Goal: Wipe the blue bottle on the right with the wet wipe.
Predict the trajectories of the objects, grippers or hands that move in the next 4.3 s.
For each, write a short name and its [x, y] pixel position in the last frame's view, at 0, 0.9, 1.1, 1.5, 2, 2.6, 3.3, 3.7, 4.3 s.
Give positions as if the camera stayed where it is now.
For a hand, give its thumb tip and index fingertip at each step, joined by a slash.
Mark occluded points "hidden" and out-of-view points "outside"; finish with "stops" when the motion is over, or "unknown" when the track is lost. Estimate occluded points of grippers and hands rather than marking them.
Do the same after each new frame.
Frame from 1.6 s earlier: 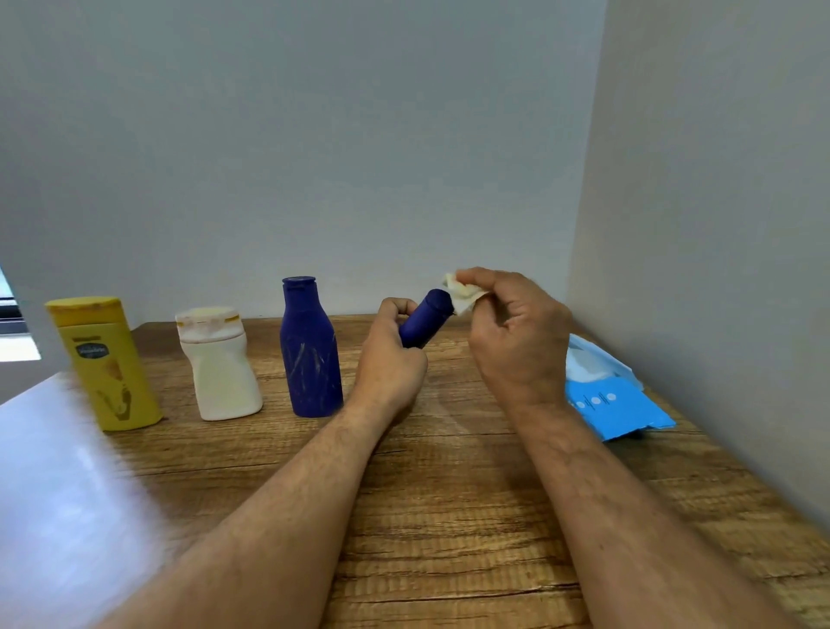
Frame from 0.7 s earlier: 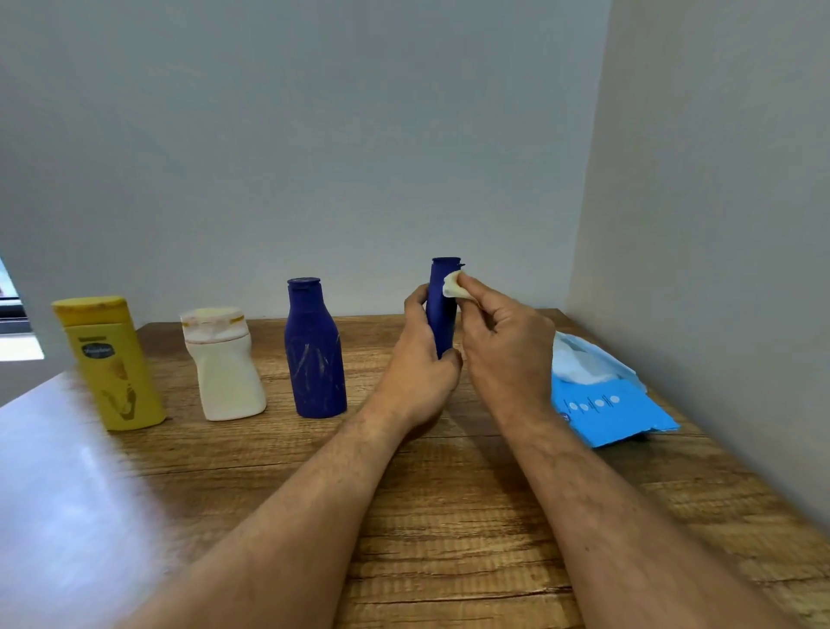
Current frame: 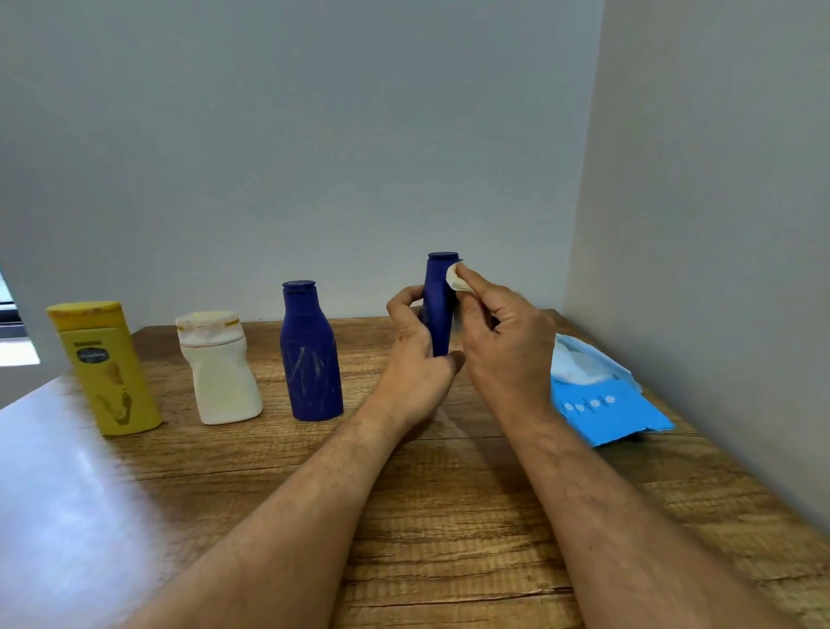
dark blue bottle: [440, 314] [438, 326] [440, 327] [440, 336] [428, 323] [431, 323] [435, 330] stops
white wet wipe: [458, 278] [470, 283] [476, 286] [477, 281] [456, 301] [440, 318] [470, 314] [467, 323] [471, 323]
left hand: [468, 353]/[431, 286] [465, 327]/[437, 301] [447, 316]/[446, 307] [431, 310]/[448, 319] [428, 306]/[440, 311] [413, 312]/[440, 307] [440, 333]/[424, 290] [438, 347]/[420, 316] [441, 371]/[421, 332]
right hand: [467, 290]/[467, 262] [471, 288]/[466, 265] [477, 286]/[472, 265] [474, 285]/[472, 267] [459, 300]/[456, 280] [454, 316]/[442, 295] [490, 311]/[473, 296] [476, 321]/[468, 308] [481, 321]/[477, 307]

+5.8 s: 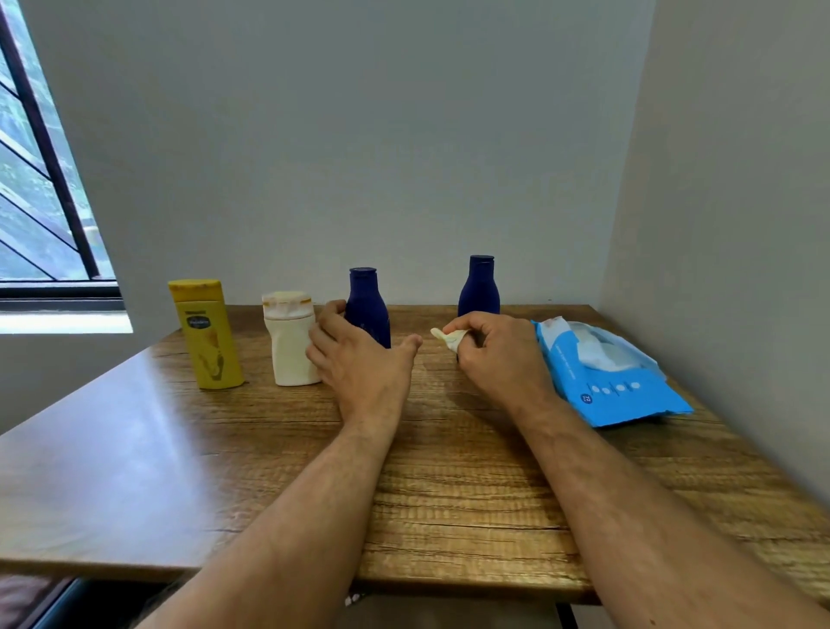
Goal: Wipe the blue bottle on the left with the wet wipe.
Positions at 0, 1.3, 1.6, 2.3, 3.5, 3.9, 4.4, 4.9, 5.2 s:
dark blue bottle: [367, 315] [376, 331] [392, 332] [397, 326] [391, 326] [383, 329] [379, 321] [388, 321] [396, 322]
white wet wipe: [450, 338] [404, 313] [418, 306] [415, 308] [409, 323] [412, 344] [414, 340] [419, 336] [417, 323]
left hand: [418, 333]/[338, 303] [413, 324]/[393, 318] [396, 300]/[410, 310] [383, 297]/[408, 308] [372, 296]/[398, 305] [362, 299]/[383, 312] [359, 291]/[382, 300] [366, 290]/[394, 300] [372, 291]/[399, 301]
right hand: [462, 336]/[446, 321] [416, 307]/[400, 295] [429, 309]/[418, 288] [424, 312]/[411, 288] [419, 323]/[403, 308] [412, 342]/[401, 332] [408, 338]/[403, 330] [416, 333]/[407, 326] [422, 318]/[407, 306]

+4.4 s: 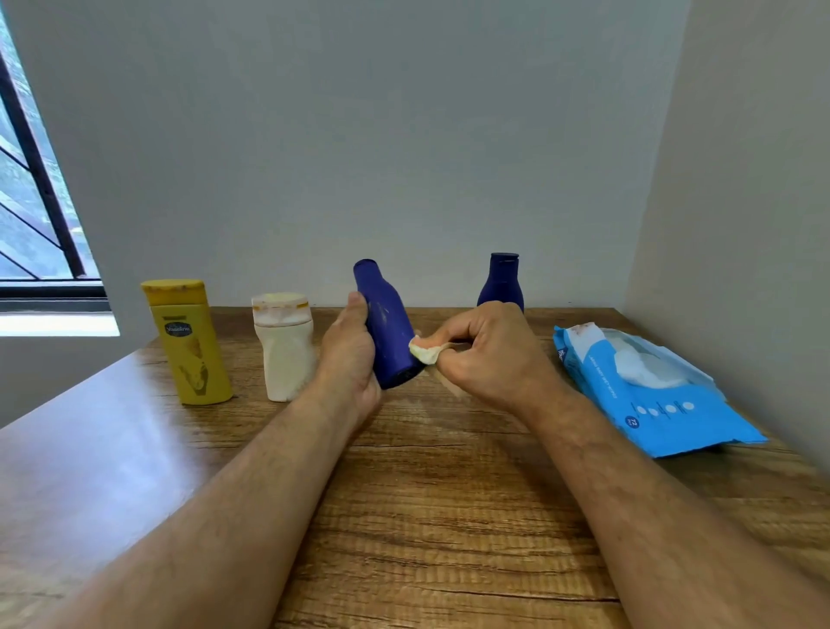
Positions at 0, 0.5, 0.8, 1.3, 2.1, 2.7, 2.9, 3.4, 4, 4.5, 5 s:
dark blue bottle: [386, 328] [397, 328] [405, 329] [407, 327] [389, 315] [388, 315] [413, 326] [413, 329] [401, 320] [409, 327] [427, 339]
white wet wipe: [427, 350] [433, 345] [431, 330] [434, 327] [419, 348] [425, 361] [427, 337] [429, 334] [424, 346] [425, 331] [444, 297]
left hand: [362, 292]/[389, 302] [371, 291]/[402, 303] [378, 292]/[408, 303] [383, 295]/[419, 302] [359, 285]/[406, 301] [359, 284]/[398, 298] [396, 295]/[428, 308] [395, 297]/[430, 310] [377, 289]/[423, 306] [391, 296]/[429, 310] [417, 302]/[446, 313]
right hand: [421, 347]/[414, 338] [429, 342]/[419, 333] [436, 324]/[419, 309] [435, 318]/[419, 309] [418, 352]/[402, 336] [422, 360]/[406, 350] [427, 328]/[415, 320] [432, 324]/[421, 315] [420, 340]/[410, 334] [439, 327]/[418, 316] [455, 296]/[445, 276]

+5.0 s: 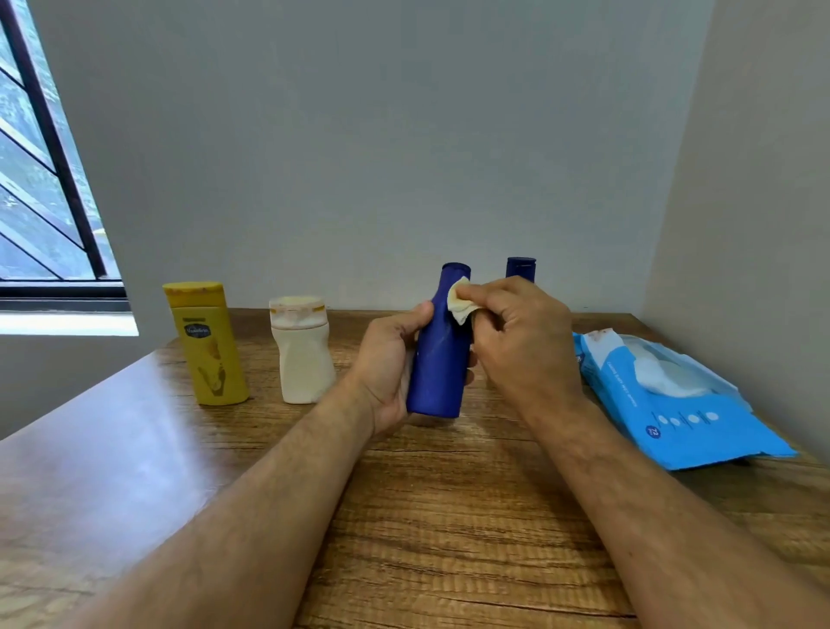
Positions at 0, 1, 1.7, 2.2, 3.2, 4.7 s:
dark blue bottle: [442, 344] [405, 327] [405, 324] [447, 353] [421, 326] [420, 331]
white wet wipe: [460, 301] [420, 358] [425, 367] [464, 295] [431, 344] [445, 325]
left hand: [432, 306]/[462, 317] [389, 294]/[423, 312] [379, 292]/[417, 308] [443, 311]/[467, 322] [410, 292]/[447, 303] [440, 298]/[449, 308]
right hand: [472, 300]/[462, 280] [423, 359]/[406, 334] [432, 362]/[412, 345] [475, 295]/[471, 270] [433, 337]/[420, 319] [448, 316]/[437, 299]

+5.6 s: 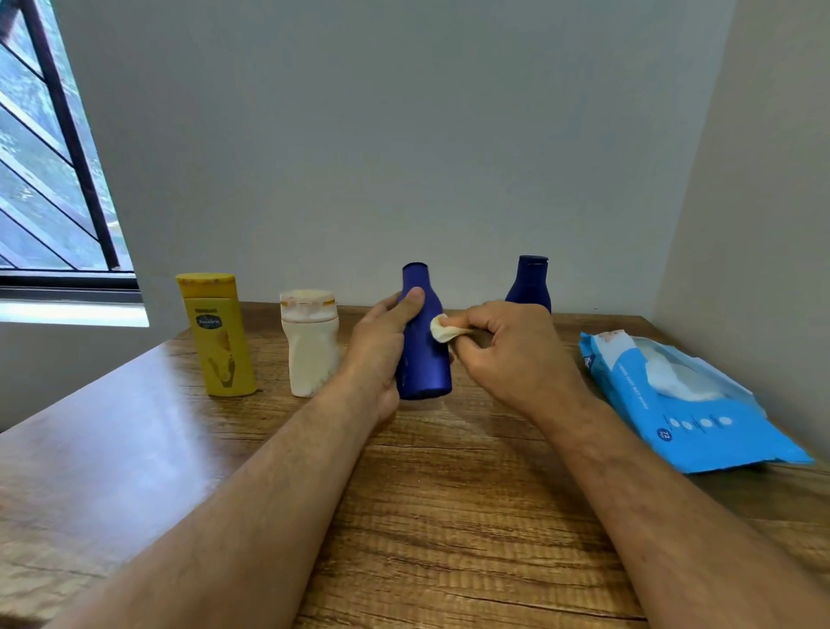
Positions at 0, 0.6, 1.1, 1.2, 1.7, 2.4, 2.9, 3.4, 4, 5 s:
dark blue bottle: [421, 335] [449, 344] [433, 329] [444, 323] [435, 324] [435, 325] [421, 327] [414, 320] [410, 312] [430, 327]
white wet wipe: [445, 329] [474, 296] [457, 329] [467, 313] [447, 330] [445, 331] [426, 356] [423, 358] [420, 356] [439, 328]
left hand: [424, 292]/[422, 298] [463, 307]/[467, 299] [414, 286]/[442, 297] [410, 289]/[444, 283] [417, 291]/[436, 273] [424, 291]/[456, 291] [413, 294]/[433, 282] [405, 295]/[420, 277] [400, 289]/[425, 302] [410, 301]/[441, 311]
right hand: [449, 331]/[435, 317] [481, 291]/[475, 280] [456, 323]/[449, 311] [473, 306]/[463, 292] [454, 323]/[440, 311] [450, 322]/[439, 309] [435, 350]/[413, 333] [430, 358]/[410, 340] [421, 356]/[405, 340] [449, 328]/[435, 309]

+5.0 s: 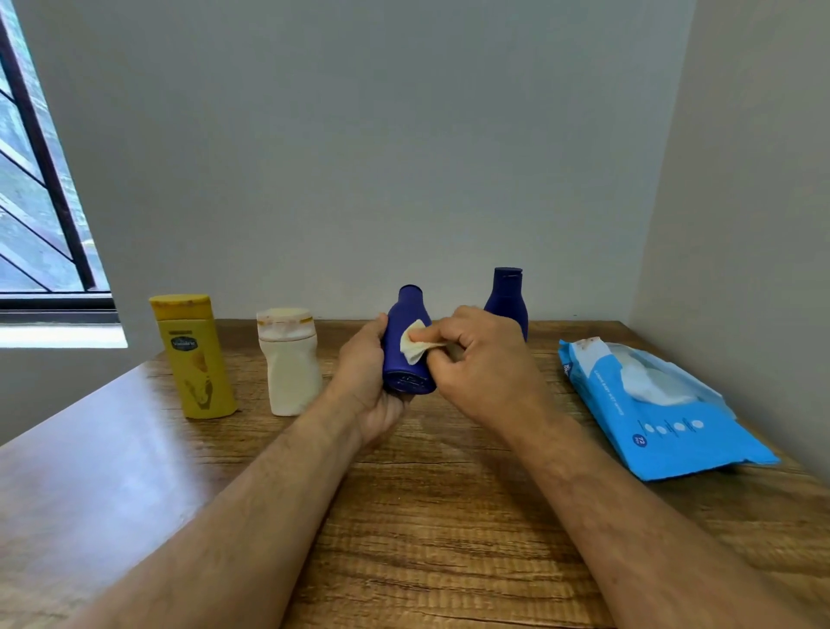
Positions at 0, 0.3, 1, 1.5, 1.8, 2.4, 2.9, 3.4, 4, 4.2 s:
dark blue bottle: [409, 341] [408, 344] [394, 335] [409, 339] [408, 337] [400, 334] [395, 333] [410, 325] stops
white wet wipe: [415, 344] [409, 368] [412, 338] [431, 317] [431, 318] [438, 321] [418, 340] [397, 353] [402, 347] [397, 345]
left hand: [388, 317]/[419, 325] [390, 314]/[409, 297] [369, 309]/[385, 298] [379, 337]/[405, 319] [436, 356]/[422, 317] [433, 349]/[412, 339] [421, 337]/[417, 317] [416, 347]/[417, 333] [417, 341]/[416, 320] [412, 341]/[419, 322]
right hand: [425, 343]/[411, 324] [417, 359]/[397, 346] [427, 345]/[407, 314] [415, 348]/[418, 304] [417, 343]/[419, 304] [434, 323]/[433, 303] [416, 347]/[409, 320] [398, 356]/[390, 332] [400, 352]/[390, 324] [402, 352]/[392, 322]

